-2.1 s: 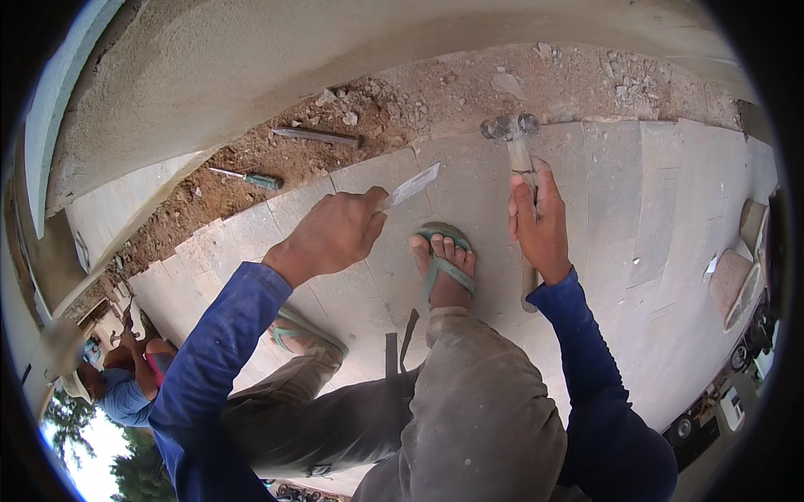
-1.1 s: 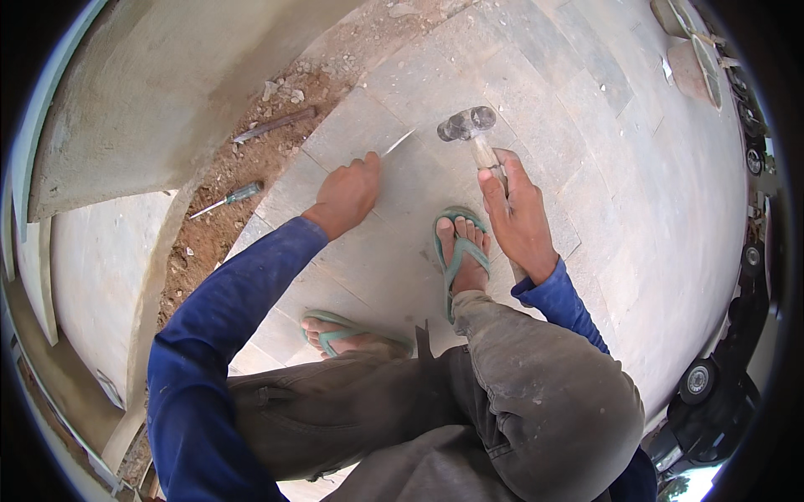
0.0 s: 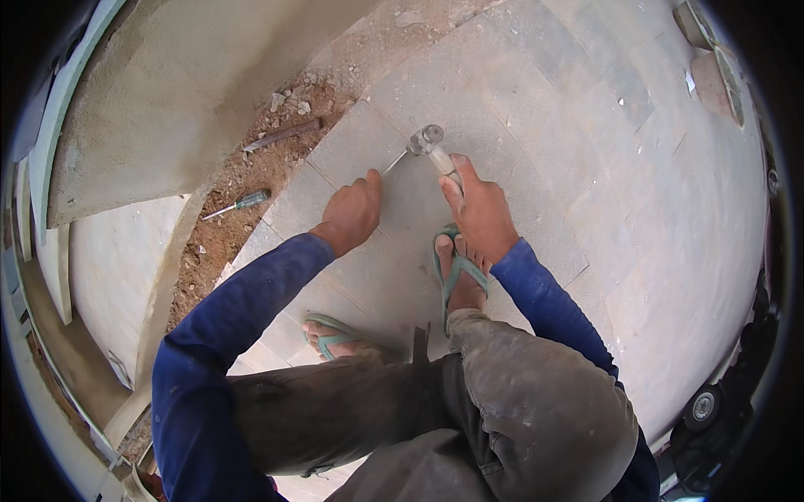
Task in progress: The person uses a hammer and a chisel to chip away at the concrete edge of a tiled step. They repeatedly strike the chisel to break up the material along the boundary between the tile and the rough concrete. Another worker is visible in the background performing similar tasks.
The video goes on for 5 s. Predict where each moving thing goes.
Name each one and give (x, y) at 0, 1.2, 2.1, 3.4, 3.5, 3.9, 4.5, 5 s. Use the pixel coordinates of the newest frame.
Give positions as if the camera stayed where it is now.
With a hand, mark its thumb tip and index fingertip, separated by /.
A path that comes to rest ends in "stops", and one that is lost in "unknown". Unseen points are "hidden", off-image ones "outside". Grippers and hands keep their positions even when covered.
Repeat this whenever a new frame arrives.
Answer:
hammer with wooden handle: (441, 162) (485, 167) (487, 161) (472, 164) (477, 163) (467, 163) stops
metal putty knife: (389, 167) (406, 160) (376, 166) (381, 172) (373, 185) (317, 229) (352, 203) (361, 190)
left hand: (365, 198)/(364, 191) (403, 205)/(394, 183) (361, 198)/(357, 181) (361, 208)/(361, 188) (348, 222)/(349, 203) (311, 260)/(306, 247) (345, 232)/(340, 215) (346, 221)/(343, 208)
right hand: (446, 180)/(455, 158) (484, 179)/(484, 174) (486, 174)/(485, 171) (471, 179)/(472, 173) (475, 178)/(475, 172) (466, 177)/(465, 172) stops

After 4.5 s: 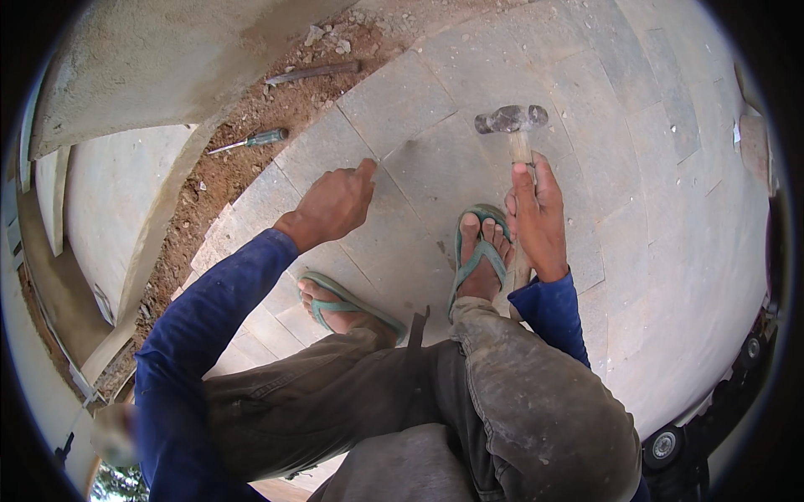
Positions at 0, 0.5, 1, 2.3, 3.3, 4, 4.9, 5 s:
hammer with wooden handle: (520, 149) (519, 150) (510, 149) (461, 157) (534, 170) (501, 151) (492, 144) (472, 148)
metal putty knife: (382, 159) (395, 146) (398, 150) (394, 152) (418, 128) (411, 143) (408, 140) (404, 141)
left hand: (368, 189)/(366, 170) (371, 177)/(370, 163) (373, 181)/(375, 160) (369, 180)/(369, 165) (394, 160)/(389, 146) (376, 178)/(381, 156) (378, 167)/(377, 154) (379, 169)/(377, 156)
right hand: (517, 166)/(516, 158) (516, 165)/(513, 159) (509, 168)/(509, 162) (463, 181)/(473, 152) (529, 189)/(535, 171) (495, 176)/(506, 152) (478, 165)/(493, 143) (474, 168)/(488, 146)

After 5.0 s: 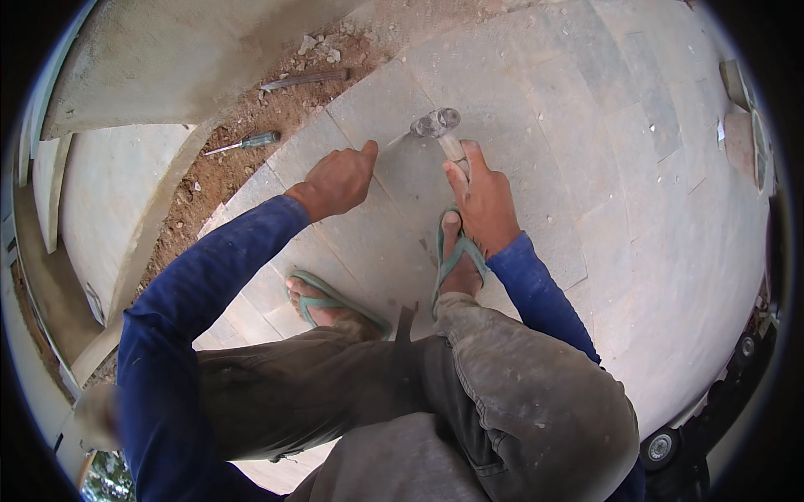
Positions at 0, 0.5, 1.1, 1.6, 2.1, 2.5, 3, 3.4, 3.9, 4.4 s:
hammer with wooden handle: (451, 147) (458, 143) (454, 130) (570, 186) (531, 173) (510, 177) (507, 175) (510, 174) (507, 168) (461, 134)
metal putty knife: (389, 144) (393, 142) (394, 136) (434, 77) (352, 169) (352, 169) (406, 125) (412, 126) (401, 134) (402, 140)
left hand: (366, 170)/(364, 158) (366, 170)/(363, 160) (374, 159)/(370, 148) (395, 121)/(395, 100) (339, 194)/(334, 178) (335, 194)/(331, 182) (385, 153)/(381, 136) (393, 158)/(389, 138) (374, 161)/(373, 147) (377, 167)/(375, 152)
right hand: (452, 165)/(467, 146) (451, 161)/(464, 146) (457, 151)/(470, 141) (562, 196)/(561, 191) (527, 188)/(527, 182) (507, 195)/(509, 185) (506, 193)/(508, 182) (509, 192)/(512, 181) (505, 186)/(509, 173) (462, 160)/(474, 134)

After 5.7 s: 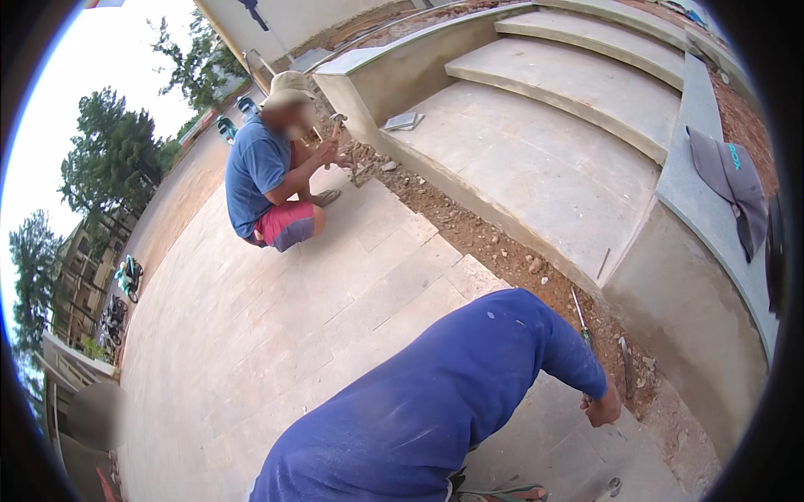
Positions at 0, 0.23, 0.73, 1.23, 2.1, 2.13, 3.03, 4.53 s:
hammer with wooden handle: (611, 489) (627, 462) (648, 457) (641, 469) (628, 475) stops
metal putty knife: (616, 429) (605, 416) (594, 383) (580, 362) (574, 335) (575, 334) (571, 315) (571, 315)
left hand: (586, 417)/(581, 415) (585, 408)/(579, 404) (585, 361)/(585, 360) (578, 348)/(579, 348) (584, 324)/(584, 325) (586, 324)/(586, 325) (599, 345)/(612, 342) (596, 339)/(613, 335)
right hand: outside (614, 478)/(621, 481) (640, 468)/(649, 471) (629, 475)/(634, 483) (618, 480)/(628, 485) (618, 480)/(627, 485) (617, 468)/(625, 474) (618, 463)/(626, 472)

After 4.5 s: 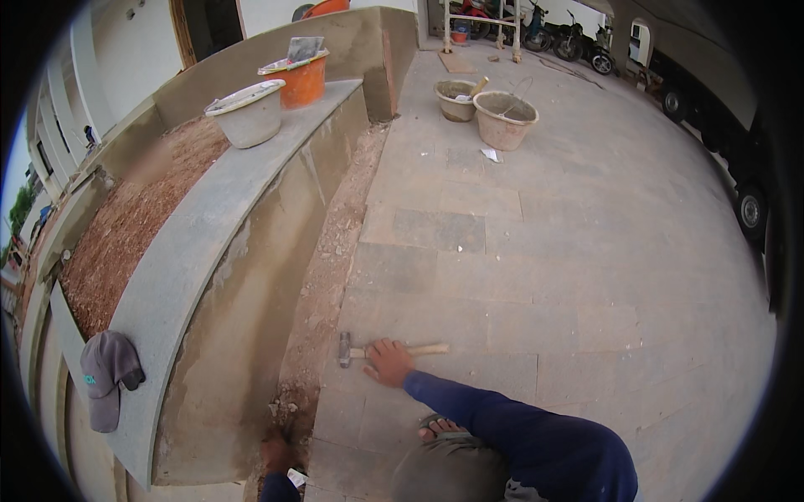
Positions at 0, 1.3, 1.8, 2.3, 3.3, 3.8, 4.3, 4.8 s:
left hand: (290, 447)/(278, 432) (289, 426)/(288, 426) (283, 438)/(282, 437) (307, 422)/(305, 419) (318, 430)/(311, 423) (318, 435)/(312, 427) stops

